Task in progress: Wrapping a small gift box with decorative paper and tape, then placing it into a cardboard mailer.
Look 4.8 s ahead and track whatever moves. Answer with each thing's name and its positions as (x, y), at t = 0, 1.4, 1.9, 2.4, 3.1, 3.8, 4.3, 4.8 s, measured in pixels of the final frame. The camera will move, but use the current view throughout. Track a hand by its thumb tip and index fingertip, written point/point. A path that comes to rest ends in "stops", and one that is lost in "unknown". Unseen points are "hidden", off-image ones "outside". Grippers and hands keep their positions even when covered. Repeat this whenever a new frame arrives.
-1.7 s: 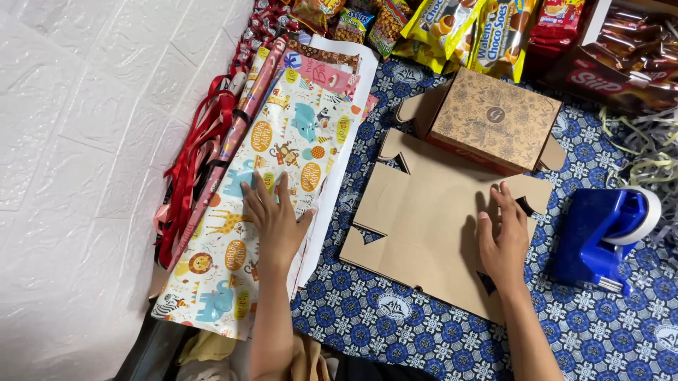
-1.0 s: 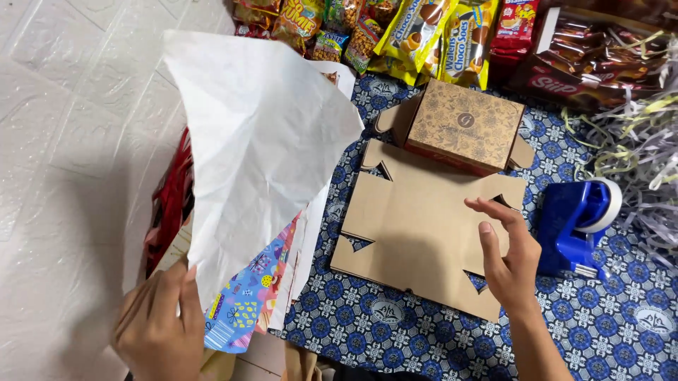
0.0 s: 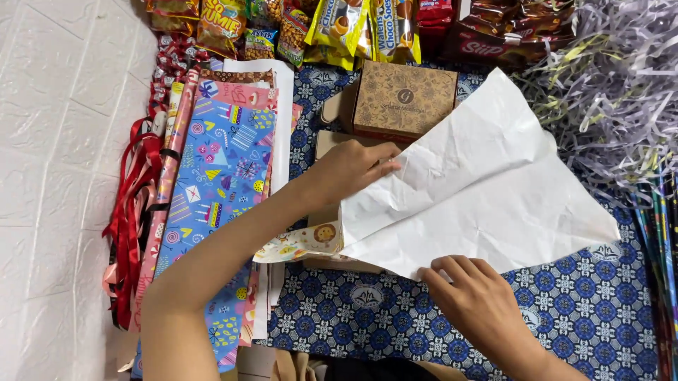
animal-print wrapping paper sheet: (466, 196) (449, 167) (443, 171) (445, 165) (417, 162) (419, 159) (417, 163) (393, 181)
left hand: (398, 170)/(393, 161) (334, 233)/(351, 240) (340, 231)/(343, 249) (334, 214)/(313, 230) (355, 234)/(355, 225) (360, 230)/(358, 227) (353, 233)/(350, 233) (310, 221)/(316, 218)
right hand: (433, 286)/(421, 275) (354, 240)/(362, 233) (358, 246)/(364, 238) (368, 244)/(374, 237) (375, 227)/(374, 222) (368, 231)/(375, 231) (378, 231)/(374, 218) (439, 248)/(436, 239)

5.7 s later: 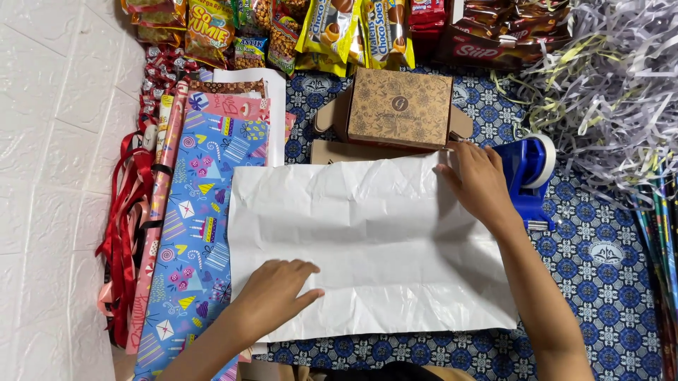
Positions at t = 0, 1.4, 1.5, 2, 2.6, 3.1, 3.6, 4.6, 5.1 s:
animal-print wrapping paper sheet: (369, 249) (350, 266) (350, 266) (347, 269) stops
left hand: (321, 291)/(316, 272) (440, 202)/(436, 197) (439, 202)/(436, 197) (436, 198)/(431, 201) (439, 204)/(431, 201) (440, 207)/(430, 207) (437, 211)/(429, 208) (362, 143)/(341, 113) (362, 132)/(346, 105)
right hand: (440, 167)/(449, 151) (456, 203)/(455, 200) (456, 203)/(454, 199) (456, 203)/(453, 201) (450, 211)/(454, 205) (446, 201)/(445, 210) (448, 217)/(454, 214) (447, 147)/(461, 122) (435, 180)/(438, 144)

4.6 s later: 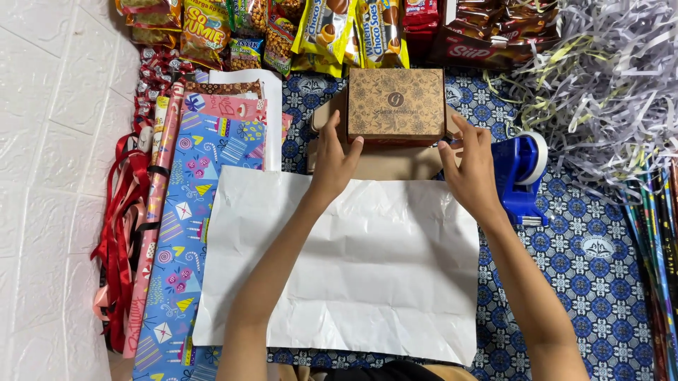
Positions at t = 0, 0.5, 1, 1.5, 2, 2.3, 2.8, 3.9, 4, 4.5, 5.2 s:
animal-print wrapping paper sheet: (341, 265) (341, 265) (341, 265) (341, 265) (346, 261) (355, 257) (389, 162) (406, 150) stops
small brown floral gift box: (396, 105) (401, 107) (333, 223) (306, 249) (303, 249) (312, 248) (361, 192) (384, 183) (387, 183) (398, 182) (399, 182)
left hand: (359, 140)/(338, 110) (360, 128)/(343, 102) (296, 192)/(310, 159) (284, 210)/(268, 177) (231, 234)/(200, 208) (231, 243)/(225, 221) (306, 267)/(310, 254) (344, 199)/(333, 173) (347, 194)/(335, 169) (349, 199)/(349, 169) (321, 191)/(322, 171)
right hand: (443, 143)/(456, 118) (432, 175)/(434, 139) (396, 305)/(379, 286) (441, 264)/(436, 246) (464, 264)/(462, 248) (482, 241)/(475, 237) (481, 51)/(470, 65) (432, 212)/(432, 177) (432, 213)/(434, 178) (443, 214)/(448, 185) (465, 206)/(468, 184)

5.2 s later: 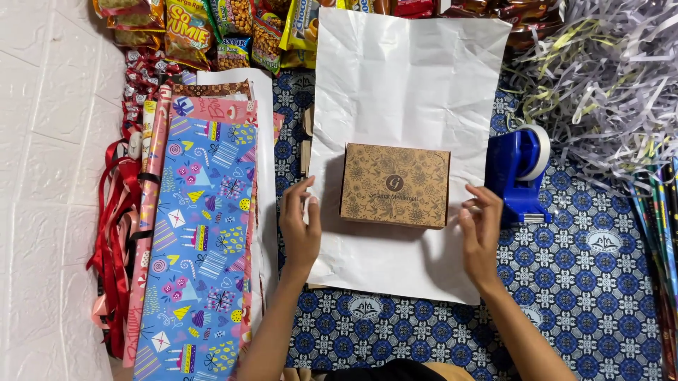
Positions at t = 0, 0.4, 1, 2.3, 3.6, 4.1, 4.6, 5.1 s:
animal-print wrapping paper sheet: (403, 155) (403, 155) (400, 158) (373, 156) (372, 154) (367, 147) (367, 141) (366, 139)
small brown floral gift box: (394, 185) (394, 185) (394, 185) (377, 185) stops
left hand: (313, 199)/(313, 179) (312, 200)/(307, 183) (314, 201)/(307, 185) (313, 210)/(290, 175) (358, 246)/(368, 222) (358, 257)/(362, 241) (333, 219)/(330, 213) (305, 207)/(308, 215)
right hand: (462, 210)/(465, 187) (452, 226)/(470, 196) (456, 223)/(472, 198) (452, 214)/(450, 185) (395, 283)/(391, 277) (393, 239)/(394, 239) (398, 199)/(408, 199) (396, 194)/(406, 193)

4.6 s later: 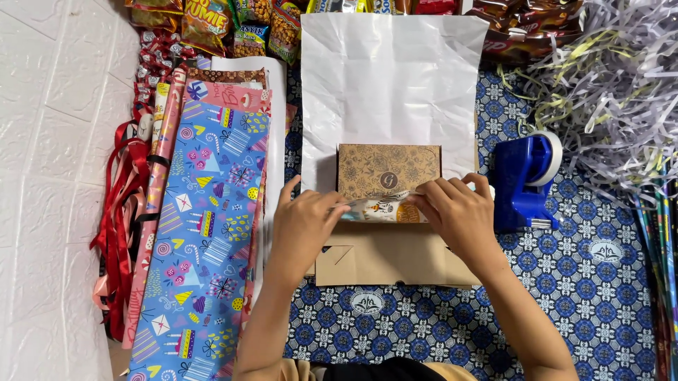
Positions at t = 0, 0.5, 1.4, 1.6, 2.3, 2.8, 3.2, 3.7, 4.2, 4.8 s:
animal-print wrapping paper sheet: (390, 132) (389, 130) (391, 127) (391, 127) (392, 126) (391, 127) (391, 127) (389, 129) (390, 127) (380, 187)
left hand: (346, 210)/(343, 204) (319, 196)/(321, 205) (373, 220)/(387, 202) (378, 225)/(390, 200) (383, 231)/(395, 199) (384, 231)/(396, 198) (386, 234)/(401, 198) (390, 231)/(399, 200) (385, 238)/(397, 199) (392, 226)/(397, 200)
right hand: (413, 194)/(422, 195) (410, 189)/(420, 189) (405, 188)/(418, 178) (405, 189)/(421, 163) (400, 228)/(396, 190) (407, 219)/(396, 185) (406, 219)/(396, 187) (406, 103)/(399, 86) (404, 38)/outside (413, 131)/(412, 124)

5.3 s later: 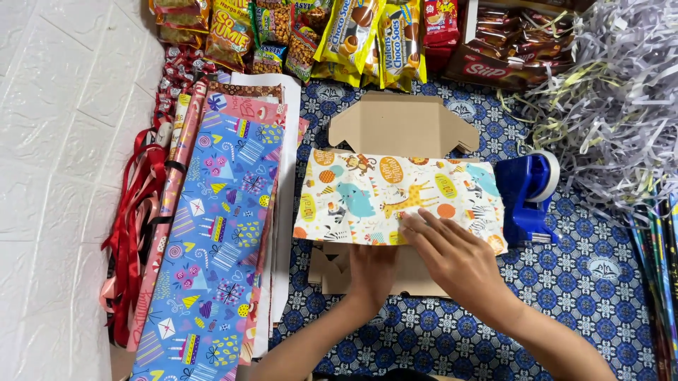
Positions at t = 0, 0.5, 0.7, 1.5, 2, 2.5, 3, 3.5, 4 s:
left hand: (394, 242)/(404, 219) (383, 244)/(388, 214) (379, 243)/(382, 217) (289, 208)/(302, 191) (314, 202)/(306, 179) (305, 204)/(295, 184) (395, 280)/(395, 272) (396, 260)/(396, 244) (393, 256)/(392, 242)
right hand: (422, 241)/(404, 234) (416, 249)/(402, 240) (413, 249)/(403, 240) (396, 259)/(397, 238) (397, 257)/(397, 236) (400, 255)/(396, 239) (420, 254)/(399, 231) (426, 246)/(406, 224) (437, 250)/(407, 229)

